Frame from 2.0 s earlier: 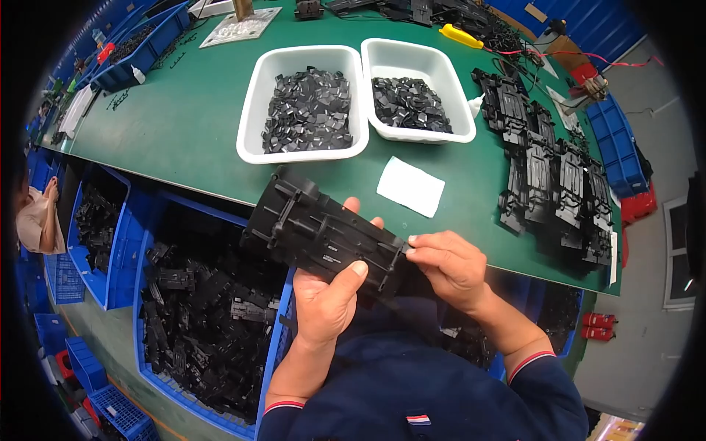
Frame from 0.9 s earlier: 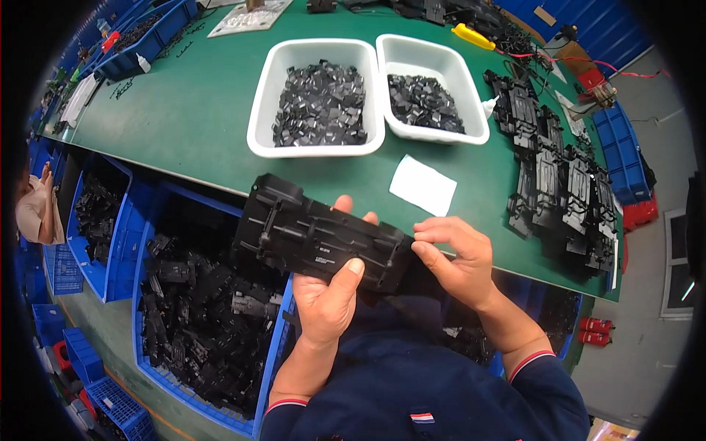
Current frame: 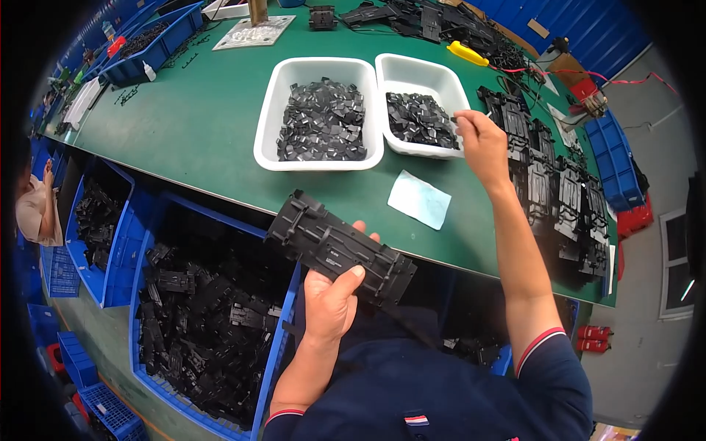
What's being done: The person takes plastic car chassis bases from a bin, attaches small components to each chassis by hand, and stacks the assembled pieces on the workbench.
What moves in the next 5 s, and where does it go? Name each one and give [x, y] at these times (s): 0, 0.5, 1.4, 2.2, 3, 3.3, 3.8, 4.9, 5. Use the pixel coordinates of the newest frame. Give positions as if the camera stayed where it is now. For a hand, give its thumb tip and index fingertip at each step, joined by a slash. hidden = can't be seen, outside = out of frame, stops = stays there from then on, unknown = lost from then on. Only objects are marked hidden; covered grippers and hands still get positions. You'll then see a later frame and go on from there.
black plastic car chassis: [340, 249] [389, 235] [389, 232] [336, 239] [332, 242] [335, 241] [340, 243] [332, 251] [329, 256]
small black plastic component: [455, 119] [436, 191] [431, 192] [422, 254] [398, 275] [397, 275] [399, 275] [398, 281] hidden
left hand: [361, 268]/[350, 228] [404, 251]/[400, 214] [407, 250]/[401, 213] [363, 244]/[343, 209] [360, 249]/[339, 216] [367, 252]/[340, 216] [372, 255]/[345, 217] [361, 257]/[334, 223] [355, 262]/[327, 226]
right hand: [462, 120]/[458, 113] [444, 195]/[441, 189] [440, 194]/[436, 192] [433, 255]/[427, 245] [403, 277]/[404, 269] [403, 278]/[403, 270] [402, 279]/[404, 273] [401, 283]/[406, 276] [406, 283]/[409, 277]

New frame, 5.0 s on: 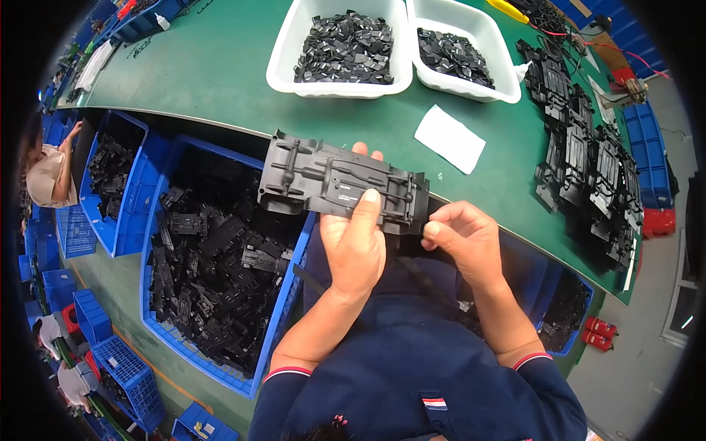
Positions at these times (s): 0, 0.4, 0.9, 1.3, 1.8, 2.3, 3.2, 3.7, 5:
black plastic car chassis: [344, 184] [372, 195] [600, 157] [582, 100] [572, 90] [570, 74] hidden hidden hidden
black plastic car chassis: hidden hidden hidden hidden hidden hidden hidden [283, 231] [257, 244]
left hand: [374, 193]/[345, 152] [388, 207]/[373, 154] [449, 241]/[454, 192] [376, 231]/[380, 195] [294, 237]/[296, 216] [258, 226]/[241, 226] [310, 233]/[307, 242] [315, 238]/[304, 240] [270, 250]/[264, 238]
right hand: [430, 227]/[434, 220] [456, 223]/[444, 213] [606, 223]/[601, 215] [594, 124]/[590, 123] [586, 113]/[584, 115] [556, 153]/[555, 148] [550, 182]/[551, 178] [553, 170]/[552, 172] [527, 140]/[529, 134]

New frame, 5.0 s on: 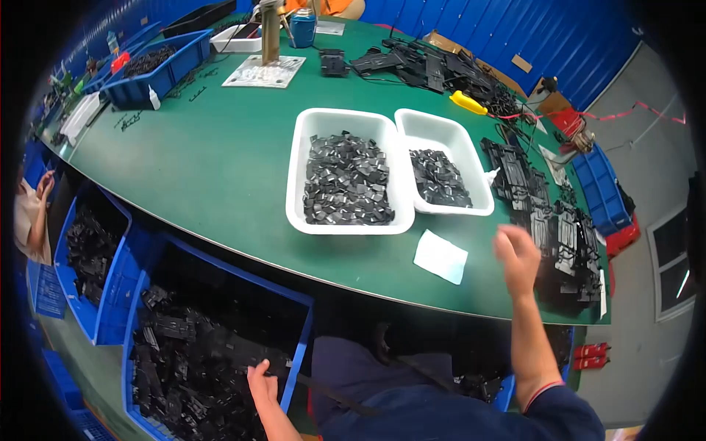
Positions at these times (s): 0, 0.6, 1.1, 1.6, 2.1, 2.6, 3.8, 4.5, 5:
black plastic car chassis: [252, 355] [287, 318] [340, 321] [349, 310] [348, 300] [371, 310] [372, 359] [359, 356] [363, 315]
small black plastic component: hidden hidden [463, 170] [485, 228] [468, 286] [464, 288] [449, 245] [456, 246] [458, 325]
left hand: [266, 361]/[257, 349] [327, 355]/[314, 330] [358, 348]/[347, 327] [332, 310]/[350, 298] [332, 309]/[355, 282] [351, 312]/[364, 293] [384, 394]/[364, 360] [359, 362]/[354, 354] [367, 322]/[352, 297]
right hand: [500, 242]/[500, 236] [444, 173]/[445, 172] [469, 172]/[466, 166] [493, 228]/[487, 219] [474, 284]/[468, 280] [471, 287]/[465, 282] [455, 244]/[451, 241] [463, 250]/[462, 243] [457, 329]/[467, 329]

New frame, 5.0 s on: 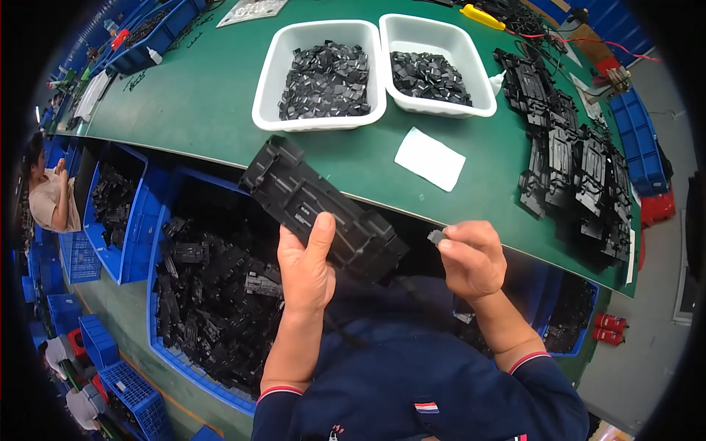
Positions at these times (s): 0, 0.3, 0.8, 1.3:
black plastic car chassis: [323, 212] [325, 210] [351, 211] [378, 199]
small black plastic component: [436, 236] [427, 250] [454, 166] [453, 161]
left hand: [325, 218]/[315, 192] [337, 219]/[325, 190] [370, 227]/[359, 199] [399, 209]/[389, 180]
right hand: [437, 242]/[443, 241] [430, 256]/[432, 258] [459, 170]/[459, 163] [461, 160]/[459, 156]

